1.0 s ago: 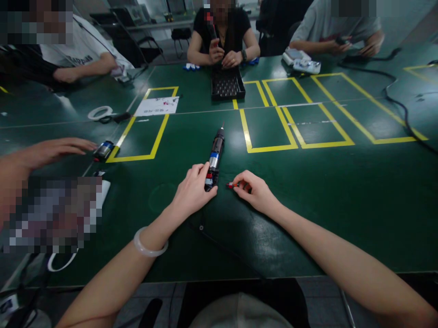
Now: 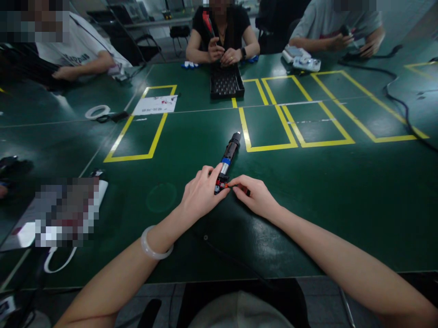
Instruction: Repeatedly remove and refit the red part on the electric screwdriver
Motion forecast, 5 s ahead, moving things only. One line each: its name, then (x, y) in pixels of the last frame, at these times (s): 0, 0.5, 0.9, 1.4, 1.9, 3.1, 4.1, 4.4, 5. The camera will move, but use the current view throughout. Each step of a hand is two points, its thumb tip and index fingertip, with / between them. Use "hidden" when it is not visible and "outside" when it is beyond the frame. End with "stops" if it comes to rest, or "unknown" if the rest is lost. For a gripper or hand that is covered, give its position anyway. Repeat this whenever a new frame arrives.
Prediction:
black corded electric screwdriver: (227, 164) (186, 151) (139, 143) (131, 143) (133, 145) (133, 145) (135, 144) (167, 146) (227, 165)
small red part: (224, 186) (183, 170) (138, 161) (128, 156) (214, 167) (229, 187) stops
left hand: (226, 188)/(222, 165) (191, 173)/(184, 155) (149, 160)/(135, 150) (138, 155)/(131, 157) (215, 172)/(214, 162) (211, 177)/(213, 169) (147, 165)/(133, 155) (176, 169)/(164, 154) (224, 194)/(224, 169)

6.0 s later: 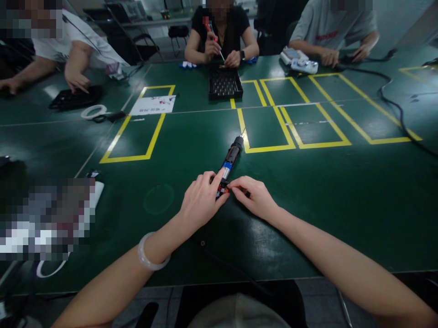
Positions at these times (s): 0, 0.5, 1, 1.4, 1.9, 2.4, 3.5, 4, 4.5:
black corded electric screwdriver: (229, 167) (186, 150) (134, 143) (133, 143) (134, 145) (134, 145) (134, 145) (133, 143) (150, 146)
small red part: (224, 190) (185, 169) (136, 159) (138, 158) (193, 167) (222, 190) stops
left hand: (227, 193)/(224, 171) (188, 169)/(182, 153) (143, 158)/(130, 150) (144, 160)/(131, 157) (193, 170)/(195, 165) (222, 196)/(226, 186) (212, 187)/(214, 178) (144, 160)/(128, 156) (160, 164)/(146, 158)
right hand: (234, 189)/(230, 192) (234, 192)/(229, 194) (233, 192)/(228, 194) (233, 193)/(228, 195) (232, 191)/(228, 193) (232, 191)/(227, 191) (229, 198)/(226, 192) stops

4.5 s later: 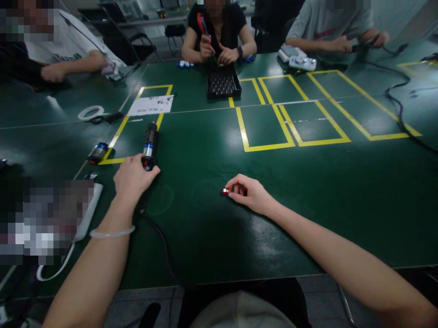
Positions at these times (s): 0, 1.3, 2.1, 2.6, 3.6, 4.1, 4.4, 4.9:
black corded electric screwdriver: (149, 147) (226, 168) (201, 156) (140, 144) (134, 145) stops
small red part: (225, 191) (226, 190) (197, 178) (137, 163) (208, 171) (226, 185) (228, 190) (228, 188)
left hand: (160, 165)/(145, 158) (226, 196)/(222, 173) (201, 180)/(194, 160) (145, 162)/(133, 150) (208, 176)/(209, 167) (223, 190)/(224, 186) (223, 192)/(224, 187) (148, 162)/(128, 152)
right hand: (230, 195)/(226, 190) (232, 192)/(228, 193) (237, 189)/(230, 190) (235, 191)/(229, 192) (234, 189)/(229, 190) (230, 188)/(229, 184) (229, 193)/(230, 187) (230, 192)/(228, 186)

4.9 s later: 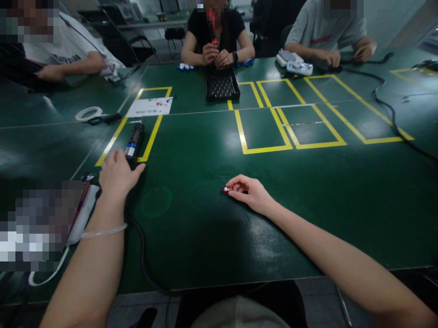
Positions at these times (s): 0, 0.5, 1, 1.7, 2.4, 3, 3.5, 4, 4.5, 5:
black corded electric screwdriver: (133, 146) (139, 146) (196, 154) (227, 167) (227, 165) (164, 147) (129, 144) stops
small red part: (227, 190) (225, 191) (227, 187) (225, 187) (222, 187) (161, 167) (130, 163) (122, 155) (221, 178) (224, 186)
left hand: (146, 163)/(126, 153) (149, 168)/(133, 158) (197, 180)/(190, 162) (221, 195)/(221, 172) (224, 190)/(221, 169) (167, 167)/(157, 154) (137, 165)/(123, 159) (131, 157)/(125, 154) (220, 181)/(221, 174) (223, 191)/(221, 187)

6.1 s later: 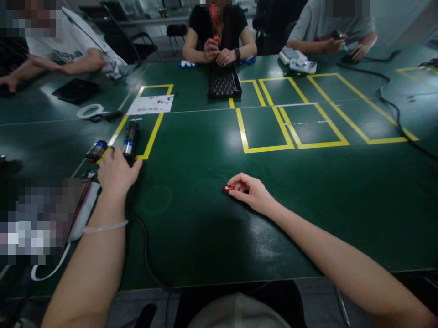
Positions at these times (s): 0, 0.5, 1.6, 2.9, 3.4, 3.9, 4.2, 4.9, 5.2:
black corded electric screwdriver: (129, 143) (132, 145) (227, 169) (229, 168) (182, 146) (127, 144) stops
small red part: (227, 189) (226, 190) (226, 193) (222, 190) (178, 166) (131, 160) (132, 159) (132, 150) (208, 176)
left hand: (144, 160)/(124, 151) (145, 164)/(126, 157) (223, 200)/(222, 177) (223, 193)/(221, 172) (182, 167)/(173, 152) (139, 159)/(122, 152) (138, 159)/(125, 159) (141, 153)/(135, 150) (207, 179)/(208, 173)
right hand: (229, 193)/(228, 187) (228, 193)/(230, 190) (228, 197)/(230, 197) (229, 196)/(223, 194) stops

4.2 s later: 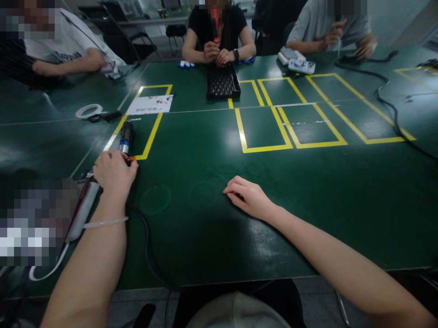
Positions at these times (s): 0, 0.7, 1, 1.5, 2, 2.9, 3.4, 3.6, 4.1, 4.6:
black corded electric screwdriver: (125, 143) (126, 144) (126, 144) (126, 144) (126, 144) (125, 146) (159, 148) (188, 153) (224, 169) (224, 168)
small red part: (131, 159) (131, 150) (207, 176) (221, 187) (224, 194) (225, 190) (226, 187) (226, 187) (227, 191) (223, 190)
left hand: (137, 158)/(124, 158) (140, 152)/(134, 150) (206, 179)/(206, 173) (219, 193)/(221, 186) (222, 201)/(222, 195) (139, 163)/(120, 154) (169, 170)/(157, 154) (193, 179)/(186, 157) (221, 200)/(223, 173) (224, 197)/(221, 174)
right hand: (230, 195)/(225, 196) (230, 195)/(224, 196) (229, 194)/(224, 194) (225, 193)/(226, 190) (222, 199)/(225, 194) (227, 195)/(227, 189) (227, 192)/(228, 186) (228, 190)/(228, 185) (229, 194)/(229, 195) (229, 194)/(223, 195)

